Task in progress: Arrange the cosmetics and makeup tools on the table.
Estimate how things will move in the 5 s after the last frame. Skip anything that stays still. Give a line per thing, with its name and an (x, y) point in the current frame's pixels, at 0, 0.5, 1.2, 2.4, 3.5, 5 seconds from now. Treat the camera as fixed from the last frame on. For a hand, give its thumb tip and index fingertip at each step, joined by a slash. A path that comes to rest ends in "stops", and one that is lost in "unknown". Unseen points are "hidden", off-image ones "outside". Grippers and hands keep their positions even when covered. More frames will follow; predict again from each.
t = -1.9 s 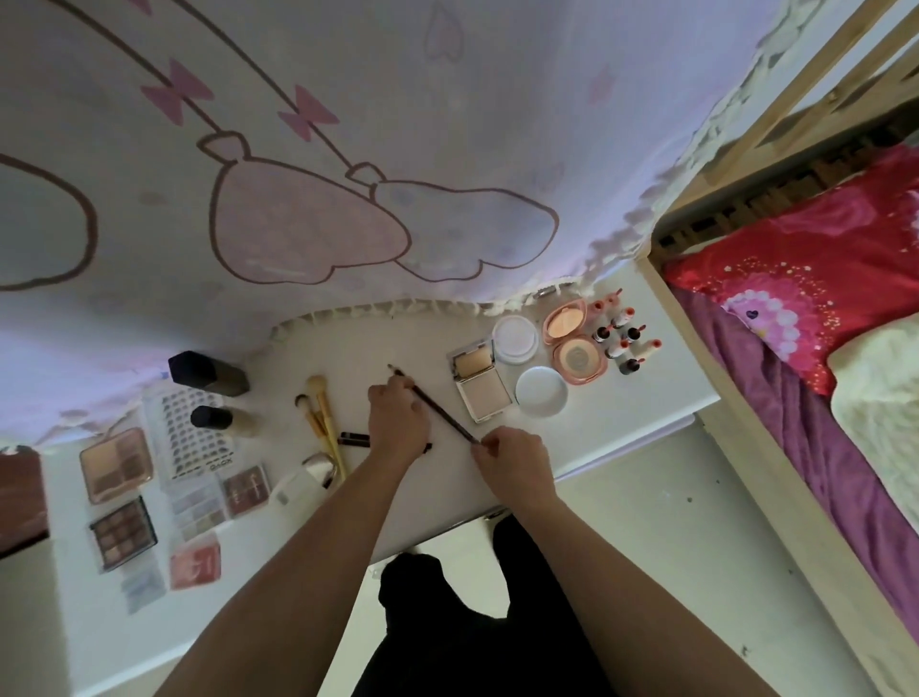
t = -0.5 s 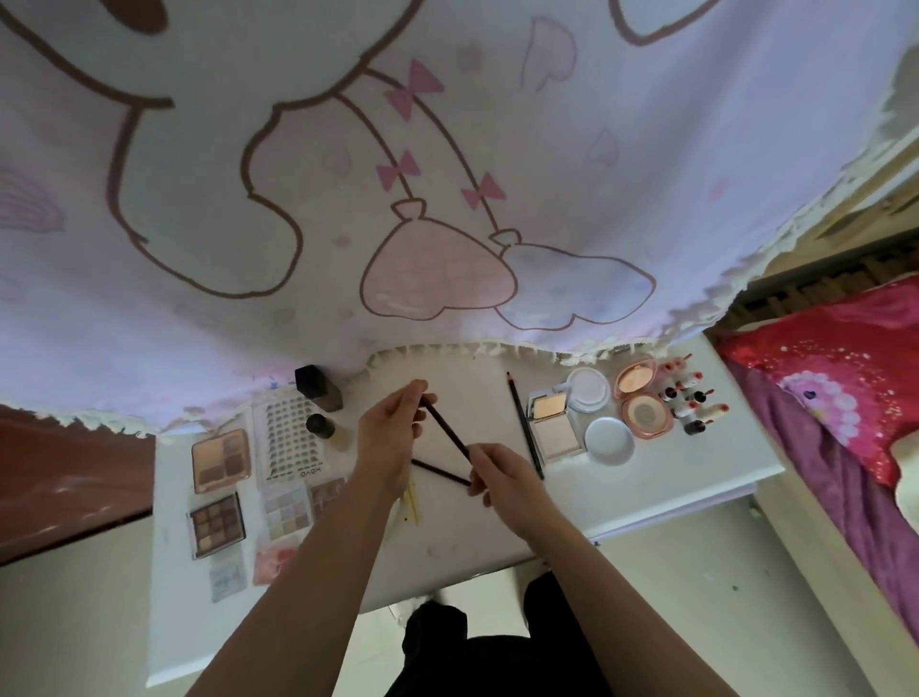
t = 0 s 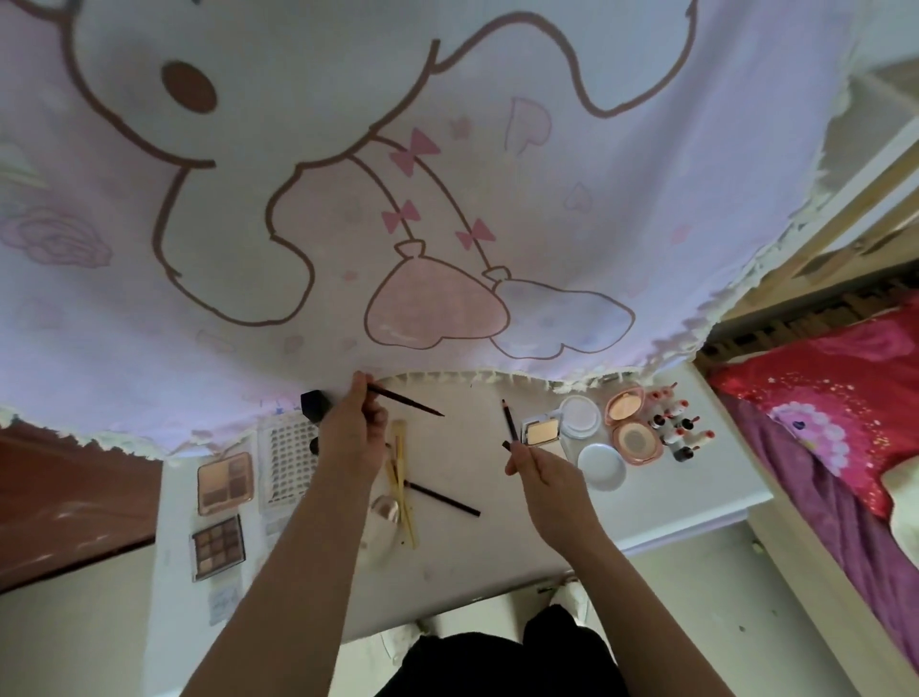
slim black eyeliner pen: (402, 398) (448, 424) (473, 466) (510, 449) stops
slim black eyeliner pen: (441, 499) (441, 499) (441, 499) (462, 466) (462, 443) (447, 492)
short black eyeliner cap: hidden hidden hidden hidden (475, 459) (503, 484)
left hand: (368, 375)/(371, 379) (426, 442)/(429, 445) (480, 494)/(469, 477) (431, 494)/(439, 486) (442, 424)/(457, 430) (452, 506)/(449, 498)
right hand: (521, 443)/(508, 474) (512, 450)/(500, 452) (511, 471)/(514, 468) (485, 492)/(489, 480) (485, 455)/(464, 469) (507, 493)/(504, 480)

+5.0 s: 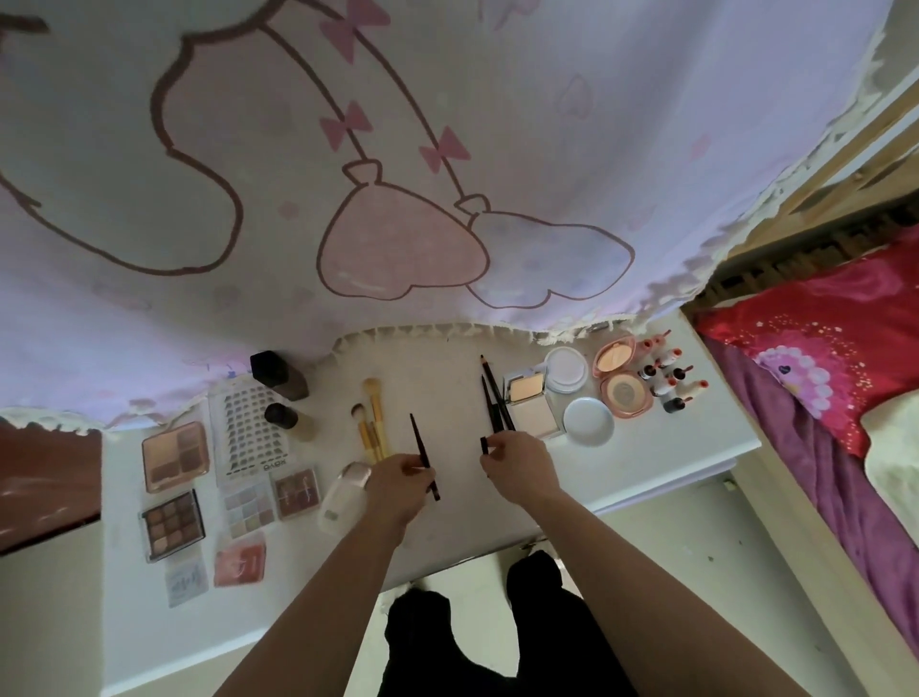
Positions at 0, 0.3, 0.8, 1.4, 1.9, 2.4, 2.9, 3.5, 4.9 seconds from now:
slim black eyeliner pen: (424, 457) (442, 449) (478, 426) (485, 422) stops
short black eyeliner cap: (484, 446) (480, 418) stops
large yellow makeup brush: (379, 423) (379, 423) (379, 423) (379, 423) (379, 423) (379, 423) (379, 423) (379, 423) (385, 443)
left hand: (430, 471)/(426, 463) (449, 465)/(441, 454) (473, 433)/(472, 424) (418, 444)/(423, 429) (349, 523)/(343, 488) (345, 511)/(338, 479) (339, 503)/(323, 481) (264, 521)/(252, 491) (360, 404)/(366, 413)
right hand: (488, 455)/(485, 441) (484, 430)/(485, 432) (527, 465)/(519, 455) (504, 448)/(495, 436) (400, 464)/(393, 455) (389, 481)/(379, 466) (431, 480)/(418, 454) (376, 483)/(379, 451) (400, 477)/(401, 480)

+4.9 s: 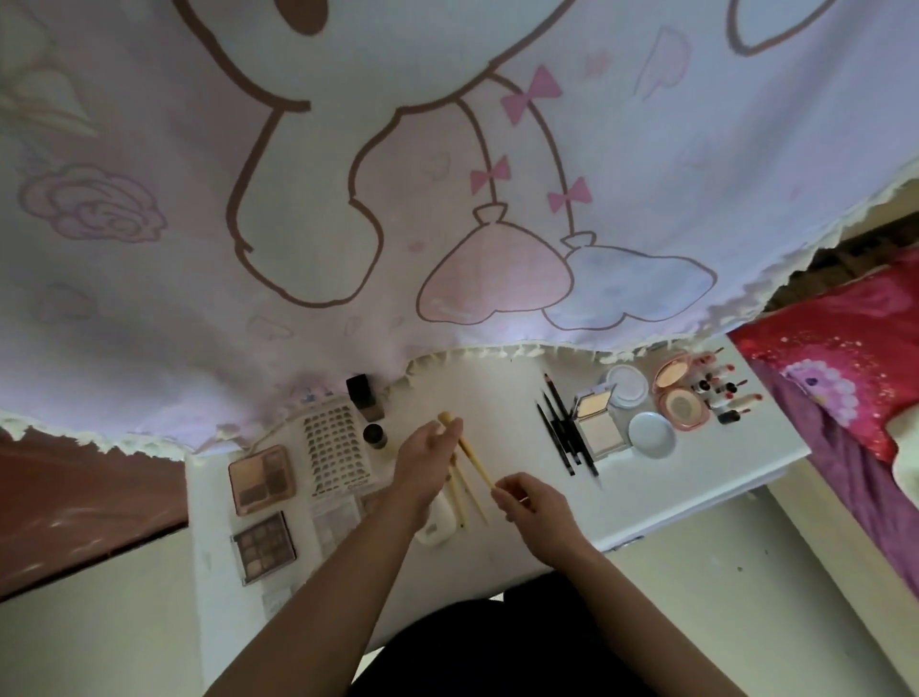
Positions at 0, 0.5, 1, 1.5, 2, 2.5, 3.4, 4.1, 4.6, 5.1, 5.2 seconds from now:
large yellow makeup brush: (474, 460) (544, 446) (550, 435) stops
thin yellow makeup brush: (471, 493) (470, 489) (469, 486) (468, 483) (499, 466) (524, 440) (545, 442) stops
yellow brush with dark tip: (454, 500) (454, 500) (454, 500) (454, 500) (454, 500) (465, 479) (534, 438) (549, 432) (533, 440) stops
left hand: (456, 422)/(453, 431) (528, 415)/(519, 411) (488, 408)/(483, 403) (443, 445)/(440, 439) (482, 452)/(473, 442) (447, 453)/(422, 444) (507, 429)/(486, 422) (527, 424)/(510, 414) (439, 400)/(437, 425) (340, 527)/(324, 489) (344, 526)/(327, 488)
right hand: (494, 491)/(495, 495) (575, 489)/(568, 481) (550, 485)/(551, 480) (487, 505)/(490, 511) (514, 492)/(519, 497) (542, 470)/(539, 478) (553, 473)/(545, 473) (567, 482)/(562, 489) (516, 453)/(521, 434) (375, 459)/(370, 416) (381, 451)/(379, 428)

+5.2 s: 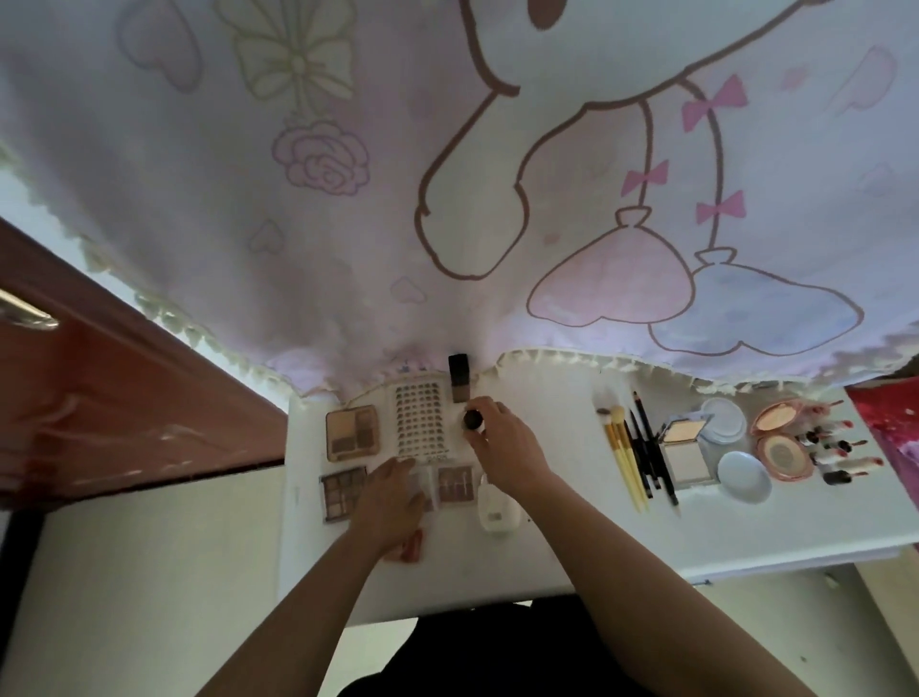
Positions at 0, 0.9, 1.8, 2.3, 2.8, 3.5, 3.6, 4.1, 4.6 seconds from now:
small beige bottle: (478, 435) (494, 421) (427, 453) (515, 415) (538, 372) stops
round black bottle cap: (472, 420) (519, 417) (671, 379) (585, 421) (571, 372) stops
square foundation bottle: (461, 389) (461, 389) (461, 389) (461, 389) (461, 389) (461, 389) (461, 389) (456, 411) (497, 429)
square black bottle cap: (458, 368) (458, 368) (458, 368) (458, 368) (458, 368) (458, 368) (458, 368) (492, 393) (528, 425)
left hand: (421, 490)/(409, 453) (487, 421)/(493, 418) (425, 464)/(424, 451) (537, 418)/(519, 414) (549, 375)/(539, 361) (449, 452)/(441, 430) (438, 460)/(430, 434) (448, 447)/(421, 395) (486, 435)/(486, 426)
right hand: (469, 427)/(469, 406) (536, 390)/(527, 383) (703, 362)/(688, 354) (577, 420)/(585, 407) (567, 375)/(567, 362) (492, 359)/(497, 332) (455, 380)/(457, 338) (489, 391)/(487, 372) (529, 388)/(534, 412)

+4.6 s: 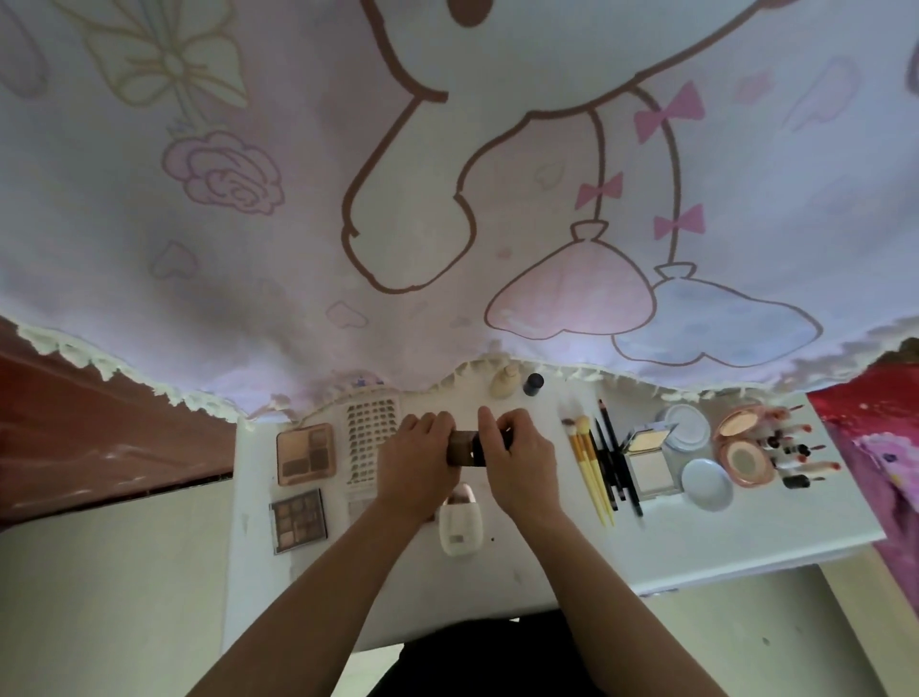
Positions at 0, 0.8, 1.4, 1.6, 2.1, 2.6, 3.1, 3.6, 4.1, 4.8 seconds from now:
square foundation bottle: (458, 448) (410, 440) (490, 427) (507, 418) (513, 406) stops
square black bottle cap: (488, 447) (554, 430) (549, 422) (550, 415) (536, 405) stops
white oval bottle: (461, 527) (461, 527) (461, 527) (461, 527) (461, 527) (461, 527) (453, 521) (454, 520) (449, 528) (533, 524)
shiny rose-gold cap: (459, 496) (459, 496) (459, 496) (459, 496) (459, 496) (459, 496) (459, 491) (458, 494) (418, 507) hidden
left hand: (445, 458)/(444, 449) (406, 456)/(402, 448) (508, 436)/(497, 418) (517, 427)/(508, 411) (518, 414)/(507, 407) (450, 431)/(456, 418) (371, 503)/(376, 488) (349, 551)/(351, 535) (410, 478)/(426, 505) (498, 478)/(507, 507)
right hand: (486, 411)/(493, 434) (565, 409)/(560, 433) (547, 432)/(563, 404) (559, 428)/(547, 400) (550, 419)/(541, 397) (534, 435)/(545, 409) (459, 512)/(466, 483) (428, 542)/(466, 495) (441, 528)/(437, 511) (541, 511)/(546, 509)

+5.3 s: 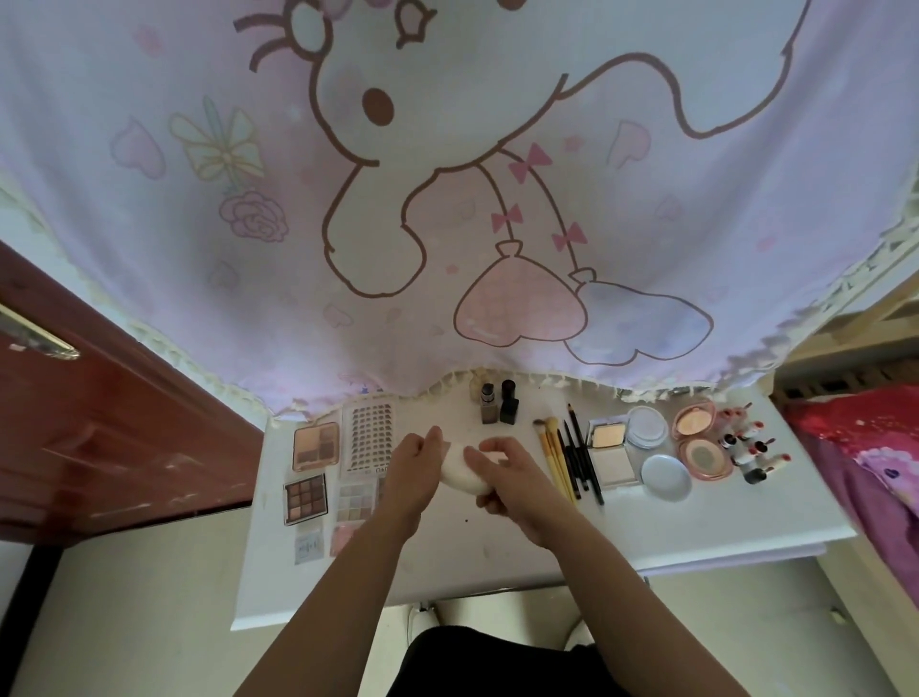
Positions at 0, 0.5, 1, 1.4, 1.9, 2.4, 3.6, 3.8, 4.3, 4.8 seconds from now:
white oval bottle: (467, 470) (447, 457) (529, 446) (537, 450) (523, 438) (521, 430) stops
shiny rose-gold cap: hidden hidden hidden (484, 470) (493, 435) stops
small brown eyeshadow palette: (395, 488) (395, 488) (395, 488) (395, 488) (395, 488) (395, 488) (409, 500) (395, 467) (383, 444) (392, 444)
left hand: (438, 427)/(443, 450) (418, 417)/(425, 442) (423, 401)/(430, 438) (484, 444)/(479, 463) (499, 429)/(489, 440) (480, 444)/(474, 436) (352, 517)/(357, 512) (363, 463)/(372, 472) (375, 448)/(389, 431) (384, 454)/(391, 416)
right hand: (469, 446)/(472, 454) (449, 452)/(450, 446) (517, 464)/(533, 442) (524, 454)/(544, 445) (511, 446)/(529, 432) (514, 453)/(538, 418) (406, 520)/(416, 494) (383, 489)/(408, 463) (376, 468)/(389, 443) (406, 460)/(405, 436)

